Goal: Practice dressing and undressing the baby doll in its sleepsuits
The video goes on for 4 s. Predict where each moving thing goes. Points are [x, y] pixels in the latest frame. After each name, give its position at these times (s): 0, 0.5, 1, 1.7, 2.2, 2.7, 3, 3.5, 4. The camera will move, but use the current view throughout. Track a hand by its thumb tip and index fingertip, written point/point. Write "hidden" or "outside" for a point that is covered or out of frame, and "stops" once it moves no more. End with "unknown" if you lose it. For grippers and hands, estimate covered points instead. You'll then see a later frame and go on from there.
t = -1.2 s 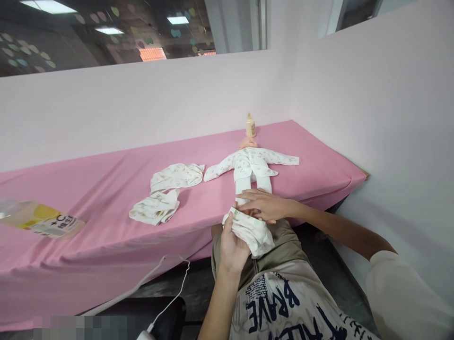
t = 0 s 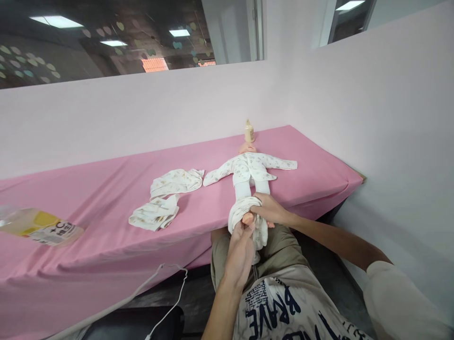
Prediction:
white patterned baby pants: [246, 215] [245, 212] [246, 211] [245, 210] [245, 223] [253, 223] [251, 226] [246, 230] [245, 239]
left hand: [255, 222]/[254, 215] [249, 220]/[241, 215] [250, 223]/[237, 212] [235, 209]/[232, 202] [261, 208]/[259, 200] [247, 197]/[241, 199] [242, 200]/[240, 198] [241, 196]/[238, 199] [252, 214]/[250, 218]
right hand: [253, 209]/[254, 208] [251, 206]/[249, 205] [249, 197]/[245, 195] [246, 196]/[243, 192] [266, 231]/[265, 225] [270, 240]/[272, 242] [267, 257]/[266, 260] [253, 261]/[247, 261] [255, 263]/[251, 263]

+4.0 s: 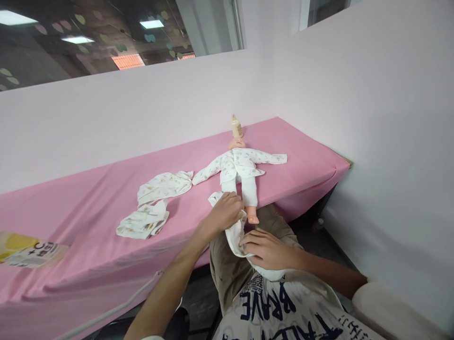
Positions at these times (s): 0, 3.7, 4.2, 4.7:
white patterned baby pants: [238, 236] [261, 209] [266, 208] [265, 219]
right hand: [249, 259]/[245, 259] [277, 217]/[270, 213] [280, 196]/[278, 195] [268, 207]/[267, 207]

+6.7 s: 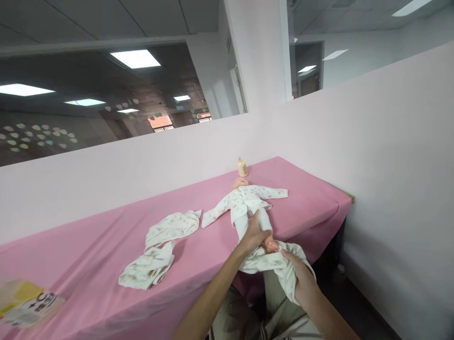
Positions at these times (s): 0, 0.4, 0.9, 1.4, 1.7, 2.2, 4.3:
white patterned baby pants: [275, 262] [276, 251] [274, 254] [274, 248] [271, 245] [264, 241] [258, 240]
left hand: [270, 231]/[257, 210] [272, 234]/[259, 212] [274, 233]/[272, 228] [272, 254]/[278, 235] [266, 241]/[270, 246] [261, 239]/[263, 229] [237, 227]/[237, 226]
right hand: [280, 251]/[279, 245] [280, 246]/[282, 236] [274, 231]/[274, 229] [272, 232]/[274, 232] [268, 244]/[272, 240] [278, 248]/[272, 244] [269, 215]/[269, 213]

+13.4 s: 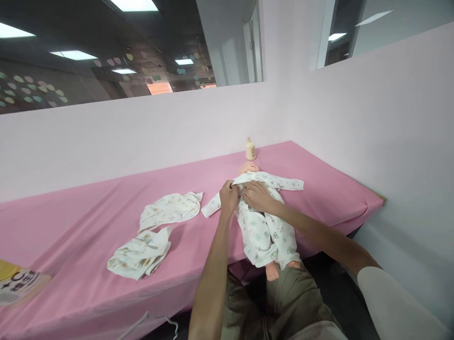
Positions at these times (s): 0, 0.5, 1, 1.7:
left hand: [233, 185]/[238, 186] [238, 186]/[241, 185] [237, 201]/[238, 198] [234, 208]/[236, 200]
right hand: [244, 194]/[246, 198] [243, 194]/[242, 192] [246, 198]/[243, 199] [280, 194]/[279, 197]

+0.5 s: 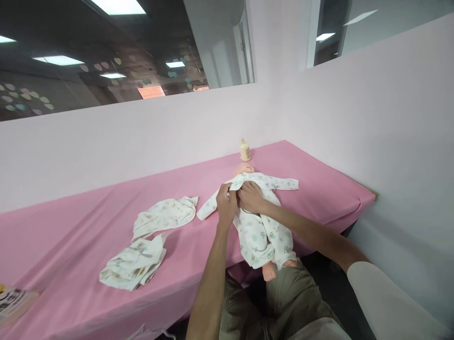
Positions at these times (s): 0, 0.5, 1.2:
left hand: [232, 188]/[236, 187] [232, 204]/[234, 200] [230, 211]/[232, 202]
right hand: [238, 196]/[237, 194] [241, 200]/[239, 201] [275, 194]/[275, 197]

